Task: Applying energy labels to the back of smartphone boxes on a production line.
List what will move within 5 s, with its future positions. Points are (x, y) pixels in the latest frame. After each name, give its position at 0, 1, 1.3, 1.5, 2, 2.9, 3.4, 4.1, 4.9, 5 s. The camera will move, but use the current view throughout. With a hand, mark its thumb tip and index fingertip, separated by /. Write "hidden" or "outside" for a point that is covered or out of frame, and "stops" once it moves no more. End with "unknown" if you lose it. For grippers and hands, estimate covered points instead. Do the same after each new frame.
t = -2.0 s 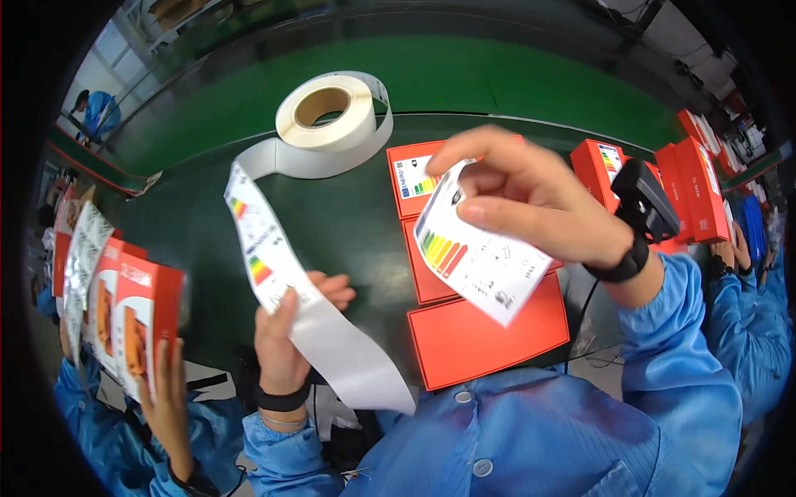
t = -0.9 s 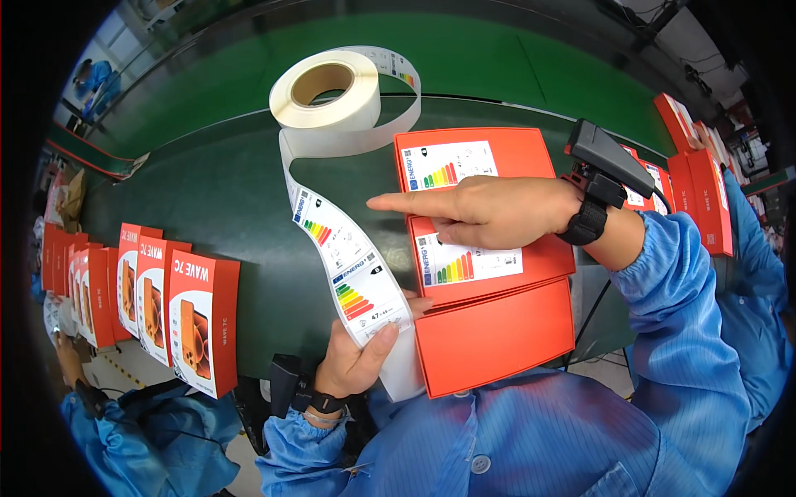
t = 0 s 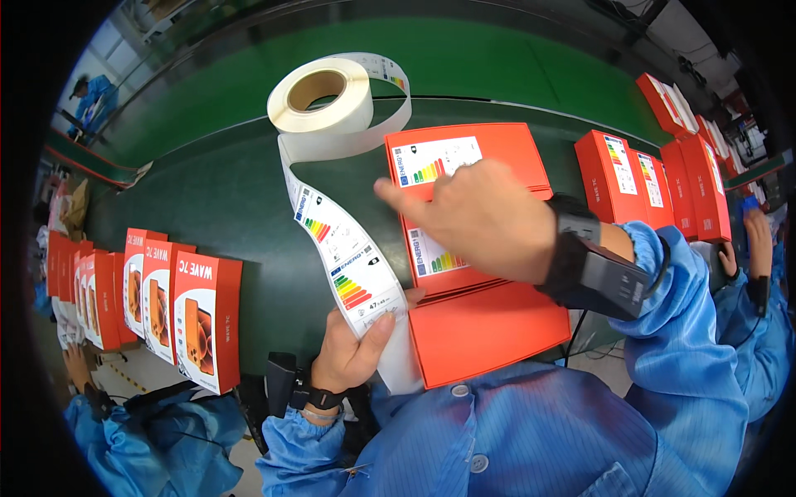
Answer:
energy label strip on a roll: (352, 267) (329, 315) (349, 314) (341, 339) (353, 323) (369, 302) (375, 295) (378, 290) outside (218, 487)
energy label sticker: (445, 252) (462, 253) stops
energy label sticker: (368, 290) (402, 399) (398, 401) (431, 386) (490, 354) (460, 363) stops
left hand: (386, 313)/(408, 292) (355, 374)/(390, 319) (354, 361)/(391, 318) (309, 349)/(361, 309) unknown
right hand: (452, 220)/(403, 186) (404, 394)/(374, 370) (422, 378)/(406, 359) (474, 413)/(457, 403) (476, 331)/(423, 298) (454, 340)/(417, 300) (454, 340)/(417, 296) (481, 369)/(460, 312) (256, 482)/(122, 436) (257, 474)/(143, 430)

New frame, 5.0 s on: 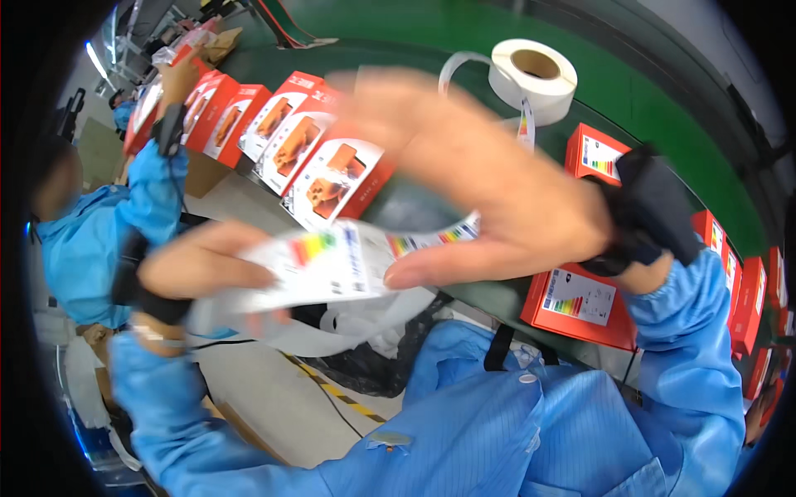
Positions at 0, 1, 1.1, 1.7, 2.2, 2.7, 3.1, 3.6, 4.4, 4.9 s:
energy label strip on a roll: (336, 261) (407, 256) (407, 256) (407, 256) (407, 256) (407, 256) (407, 256) (407, 256) (464, 183) (454, 159)
energy label sticker: hidden hidden hidden hidden hidden hidden hidden hidden (479, 169) (465, 145)
three red smartphone boxes: (307, 140) (313, 152) (305, 145) (711, 163) (653, 219) (648, 205) (639, 208) (600, 152) stops
left hand: (265, 286)/(282, 276) (283, 115)/(265, 135) (260, 111)/(250, 120) (601, 165)/(740, 108) (587, 349)/(623, 343) (601, 343)/(631, 285) (607, 176)/(571, 138) (443, 200)/(431, 190) (453, 191)/(466, 201) (434, 118)/(461, 125)
right hand: (415, 259)/(355, 142) (391, 129)/(383, 183) (389, 128)/(367, 185) (699, 66)/(645, 33) (682, 130)/(668, 121) (701, 142)/(689, 134) (703, 232)/(681, 207) (743, 250)/(734, 222) (522, 196)/(515, 135) (504, 155)/(503, 116)

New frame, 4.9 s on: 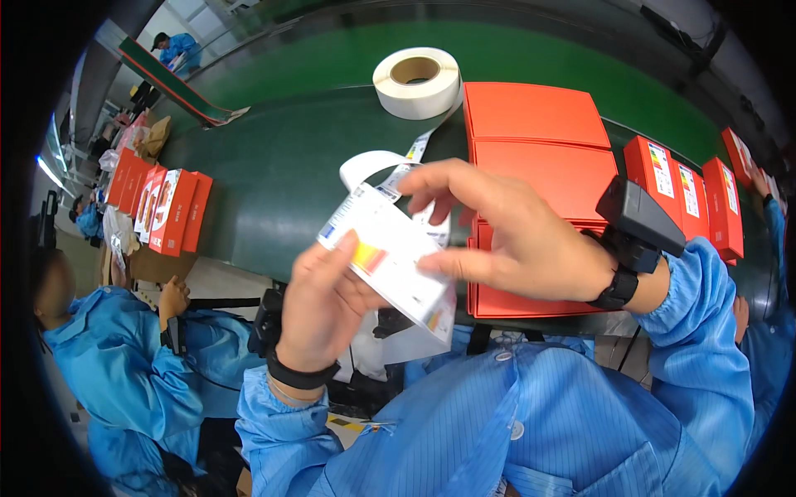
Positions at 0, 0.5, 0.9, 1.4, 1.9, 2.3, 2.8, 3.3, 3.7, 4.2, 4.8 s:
energy label strip on a roll: (386, 255) (378, 240) (388, 244) (374, 161) (441, 180) (441, 187) (442, 188) (443, 187) (446, 173) (452, 151) (448, 142)
energy label sticker: (386, 255) (420, 319) (457, 325) (657, 61) (536, 94) (528, 93) (527, 91) (529, 93) (516, 90) (529, 104) (534, 119)
energy label sticker: hidden (372, 225) (389, 242) (368, 130) (449, 173) (451, 179) (452, 179) (453, 179) (456, 166) (461, 145) (454, 138)
left hand: (341, 229)/(381, 214) (373, 237)/(405, 230) (383, 234)/(422, 223) (377, 135)/(401, 115) (474, 193)/(482, 165) (469, 196)/(483, 170) (472, 194)/(485, 167) (471, 196)/(480, 167) (472, 187)/(481, 165) (475, 172)/(481, 150) (472, 157)/(481, 141)
right hand: (434, 259)/(420, 206) (438, 279)/(419, 243) (468, 283)/(453, 259) (615, 59)/(580, 13) (514, 100)/(464, 59) (512, 104)/(467, 62) (514, 102)/(467, 60) (513, 101)/(465, 64) (519, 110)/(492, 74) (518, 130)/(520, 75) (530, 89)/(532, 90)

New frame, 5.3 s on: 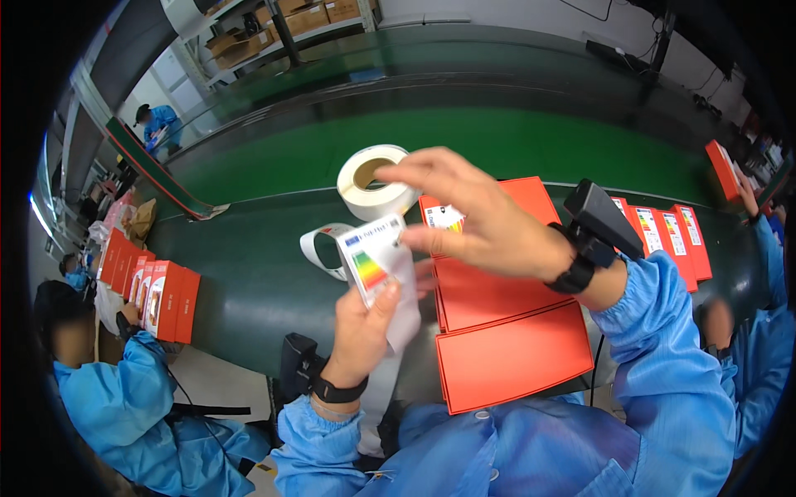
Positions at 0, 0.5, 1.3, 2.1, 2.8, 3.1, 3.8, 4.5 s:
energy label strip on a roll: (377, 261) (360, 315) (377, 317) (396, 321) (396, 321) (400, 321) (404, 314) (365, 332)
energy label sticker: (376, 258) (400, 379) (491, 289) (483, 288) (482, 287) (481, 290) (483, 283) (483, 283)
energy label sticker: hidden (360, 316) (376, 315) (398, 326) (398, 325) (403, 325) (405, 317) (395, 393)
left hand: (398, 282)/(407, 252) (362, 327)/(396, 298) (405, 353)/(427, 332) (430, 363)/(434, 323) (430, 357)/(447, 347) (431, 359)/(431, 322) (429, 351)/(446, 331) (348, 350)/(402, 328)
right hand: (414, 230)/(392, 180) (415, 349)/(393, 322) (483, 269)/(434, 238) (471, 270)/(412, 249) (470, 272)/(410, 248) (468, 274)/(411, 253) (513, 321)/(500, 252) (404, 379)/(381, 359)

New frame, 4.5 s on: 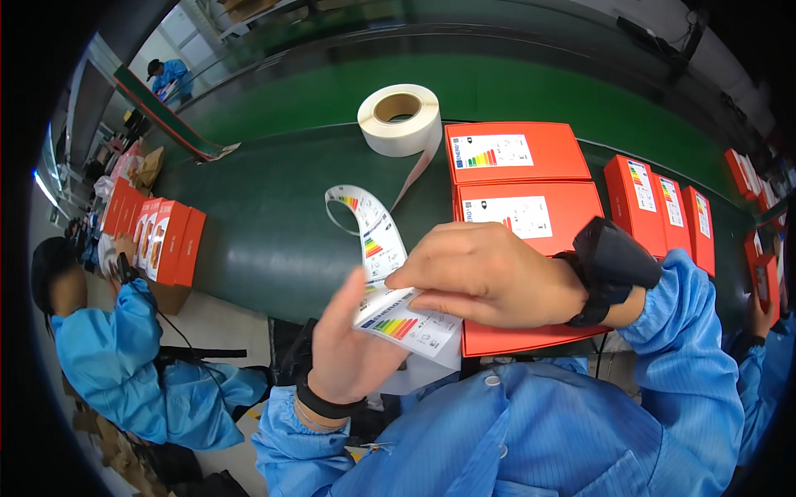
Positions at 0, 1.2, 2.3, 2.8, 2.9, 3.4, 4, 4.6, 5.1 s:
energy label strip on a roll: (379, 255) (406, 277) (417, 285) (425, 287) (424, 286) (374, 265) (348, 301) stops
energy label sticker: (408, 323) (510, 304) (497, 308) (507, 305) stops
three red smartphone boxes: hidden (250, 242) (250, 242) (250, 242) (250, 242) (250, 242) (252, 241) (175, 163) (469, 21)
left hand: (360, 272)/(420, 255) (435, 346)/(449, 335) (435, 351)/(455, 342) (437, 347)/(452, 325) (438, 345)/(451, 327) (362, 298)/(357, 297) (201, 237)/(186, 240) (102, 202)/(100, 191) (284, 159)/(148, 35)
right hand: (418, 309)/(396, 283) (507, 294)/(441, 242) (500, 299)/(436, 247) (530, 374)/(519, 301) (556, 355)/(553, 277) (550, 264)/(527, 145) (282, 249)/(308, 269) (264, 90)/(247, 156) outside

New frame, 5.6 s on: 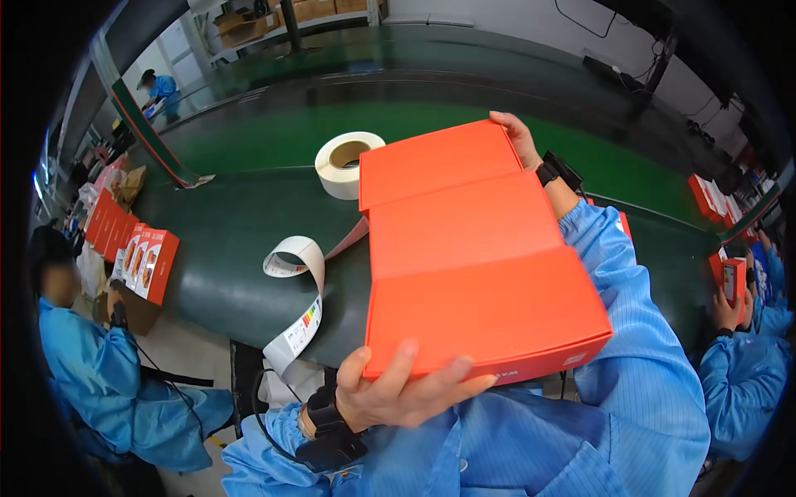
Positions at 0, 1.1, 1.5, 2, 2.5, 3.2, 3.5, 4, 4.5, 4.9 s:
energy label strip on a roll: (302, 326) (302, 326) (302, 326) (311, 273) (261, 278) (275, 299) (259, 289) (257, 310) (264, 277) (255, 251)
left hand: (464, 388)/(486, 367) (393, 193)/(395, 167) (285, 313)/(273, 303) (307, 295)/(308, 292) (232, 300)/(235, 314) (188, 340)/(183, 282) (230, 334)/(221, 294) (227, 310)/(253, 307) (240, 278)/(287, 260) (241, 258)/(274, 236)
right hand: (491, 112)/(472, 126) (546, 199)/(521, 186) (620, 178)/(593, 156) (512, 155)/(472, 128) (321, 267)/(282, 222) (265, 293)/(271, 285) (248, 283)/(248, 283) (264, 295)/(246, 257) (291, 305)/(266, 284) (291, 286)/(263, 276)

